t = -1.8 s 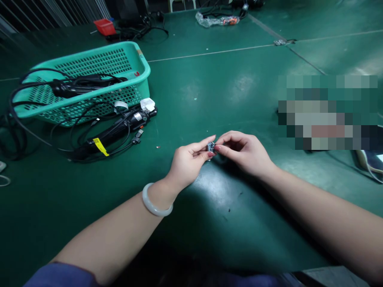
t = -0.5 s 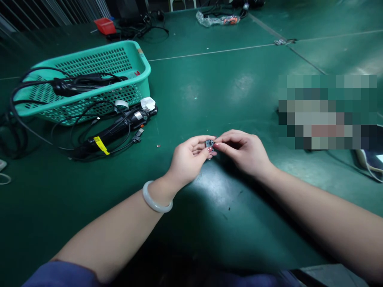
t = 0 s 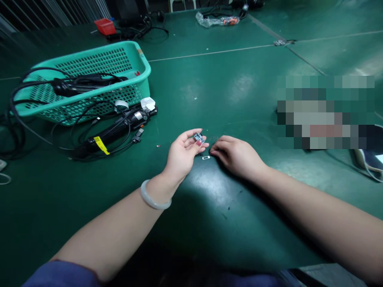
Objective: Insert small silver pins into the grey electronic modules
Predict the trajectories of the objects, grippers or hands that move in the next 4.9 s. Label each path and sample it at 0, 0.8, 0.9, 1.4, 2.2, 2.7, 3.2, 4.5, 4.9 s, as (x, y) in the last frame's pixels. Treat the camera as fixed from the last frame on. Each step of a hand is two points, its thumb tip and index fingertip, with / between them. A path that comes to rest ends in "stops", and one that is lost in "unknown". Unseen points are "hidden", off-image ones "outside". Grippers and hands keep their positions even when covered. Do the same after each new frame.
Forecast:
small grey electronic module: (198, 138) (210, 145) (198, 137) (194, 136) (204, 144) (201, 140) (202, 140) (201, 143) (199, 142)
left hand: (203, 140)/(201, 130) (214, 147)/(212, 139) (201, 139)/(199, 133) (199, 138)/(194, 130) (215, 147)/(206, 139) (206, 143)/(200, 135) (207, 145)/(199, 136) (207, 146)/(198, 138) (205, 146)/(196, 140)
right hand: (213, 151)/(211, 154) (228, 139)/(216, 143) (220, 142)/(212, 143) (202, 155)/(201, 155) (212, 146)/(209, 147) (211, 149)/(209, 147) (213, 151)/(211, 155) (162, 151)/(156, 145) (167, 140)/(171, 145)

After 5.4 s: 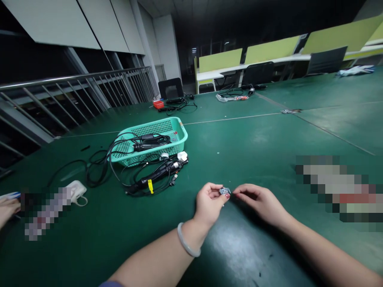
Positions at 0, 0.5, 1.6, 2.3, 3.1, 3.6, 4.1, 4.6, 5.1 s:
small grey electronic module: (224, 191) (227, 193) (227, 194) (234, 199) (222, 187) (220, 186) (229, 192) (232, 196) (219, 185)
rectangular silver metal clip: (236, 206) (236, 206) (236, 206) (236, 206) (236, 206) (236, 206) (230, 206) (226, 206) (221, 206)
tiny black part: hidden hidden hidden hidden (242, 221) (242, 221) (243, 202) (238, 200) hidden
left hand: (231, 194)/(222, 188) (236, 198)/(225, 189) (237, 199)/(226, 189) (243, 207)/(232, 195) (227, 189)/(219, 184) (224, 187)/(217, 183) (237, 197)/(226, 190) (240, 201)/(228, 192) (224, 188)/(215, 183)
right hand: (235, 192)/(232, 194) (244, 188)/(237, 191) (238, 192)/(237, 189) (237, 202)/(234, 198) (239, 194)/(233, 186) (246, 226)/(240, 214) (242, 198)/(240, 199) (240, 199)/(234, 196) (223, 204)/(222, 207)

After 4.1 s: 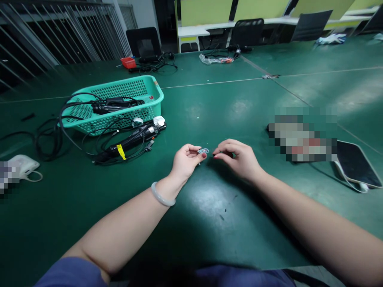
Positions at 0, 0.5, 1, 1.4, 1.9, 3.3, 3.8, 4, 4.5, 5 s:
small grey electronic module: (203, 151) (205, 154) (194, 145) (195, 145) (196, 145) (203, 150) (165, 158) (141, 164) (153, 161) (192, 149)
rectangular silver metal clip: (196, 165) (196, 165) (196, 166) (200, 165) (205, 164) hidden hidden hidden hidden (211, 175)
left hand: (210, 154)/(200, 150) (212, 157)/(202, 151) (198, 147)/(190, 145) (200, 148)/(192, 145) (200, 148)/(192, 145) (206, 152)/(199, 148) (162, 157)/(161, 154) (148, 165)/(143, 160) (155, 160)/(156, 157) (193, 147)/(194, 146)
right hand: (214, 154)/(213, 156) (212, 155)/(207, 154) (197, 164)/(197, 167) (214, 162)/(214, 165) (207, 160)/(204, 162) (218, 144)/(211, 145) (220, 146)/(213, 147) (219, 147)/(212, 147) (216, 148)/(210, 150) (211, 165)/(206, 158)

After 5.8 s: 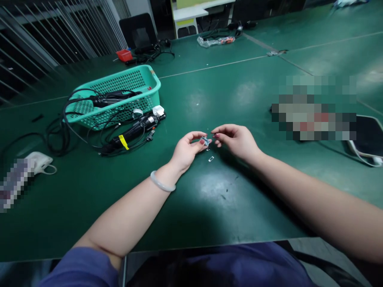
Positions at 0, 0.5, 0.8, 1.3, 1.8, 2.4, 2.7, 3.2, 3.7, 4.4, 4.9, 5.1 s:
small grey electronic module: (206, 142) (209, 143) (208, 143) (208, 145) (198, 137) (202, 139) (204, 141) (203, 139) (202, 139) (199, 138) (201, 139) (206, 142)
tiny silver pin: (208, 150) (208, 150) (208, 150) (208, 150) (208, 150) (208, 150) (208, 150) (208, 150) (208, 150) (208, 150) (208, 147) (209, 140)
left hand: (208, 139)/(205, 136) (212, 143)/(207, 136) (211, 143)/(203, 139) (211, 143)/(202, 141) (196, 136)/(198, 131) (200, 138)/(201, 133) (202, 138)/(202, 137) (205, 136)/(198, 138) (209, 141)/(198, 140) (198, 136)/(195, 136) (204, 137)/(197, 137) (210, 143)/(201, 141)
right hand: (213, 135)/(210, 134) (210, 141)/(211, 140) (206, 141)/(209, 141) (204, 142)/(210, 144) (210, 147)/(207, 146) (212, 138)/(211, 138) (208, 139)/(208, 139) (209, 139)/(207, 141) (209, 140)/(208, 141) (209, 147)/(208, 150) (208, 145)/(209, 148) (209, 138)/(211, 140)

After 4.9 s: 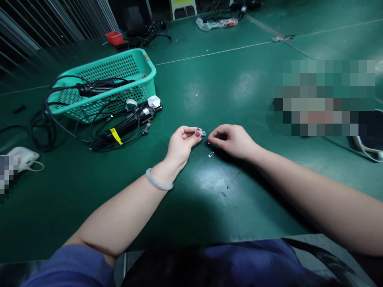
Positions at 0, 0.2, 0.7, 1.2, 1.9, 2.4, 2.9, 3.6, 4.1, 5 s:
small grey electronic module: (201, 133) (206, 136) (207, 137) (201, 130) (204, 134) (205, 137) (206, 139) (201, 131) (203, 133) (203, 134)
tiny silver pin: (208, 141) (210, 134) hidden hidden hidden hidden hidden hidden hidden hidden
left hand: (204, 131)/(197, 131) (211, 138)/(201, 135) (214, 141)/(203, 137) (198, 129)/(196, 128) (202, 133)/(199, 131) (204, 134)/(200, 133) (207, 136)/(203, 135) (196, 130)/(197, 126) (202, 133)/(199, 131) (208, 135)/(200, 132)
right hand: (209, 139)/(209, 142) (210, 131)/(211, 134) (206, 138)/(209, 137) (209, 142)/(208, 140) (208, 141)/(207, 142) (212, 136)/(209, 134) (216, 136)/(206, 139) (202, 172)/(200, 165) (214, 129)/(215, 131) (208, 132)/(211, 134)

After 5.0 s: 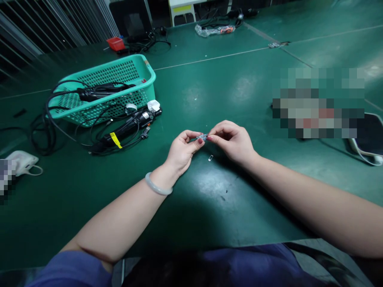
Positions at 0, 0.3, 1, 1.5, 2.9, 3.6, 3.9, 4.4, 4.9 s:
small grey electronic module: (202, 138) (203, 137) (203, 140) (208, 142) (211, 148) (200, 136) stops
rectangular silver metal clip: (211, 158) (211, 158) (211, 158) (211, 158) (211, 158) (208, 160) (206, 158) (201, 151) (202, 148)
left hand: (206, 139)/(199, 137) (207, 140)/(199, 136) (209, 144)/(202, 131) (213, 147)/(204, 131) (215, 151)/(208, 127) (201, 139)/(195, 127) stops
right hand: (207, 136)/(209, 138) (208, 137)/(207, 133) (213, 138)/(200, 138) (209, 138)/(206, 140) (209, 142)/(208, 144) (214, 157)/(209, 161) (208, 154)/(208, 160) (203, 148)/(207, 152) (205, 143)/(205, 147)

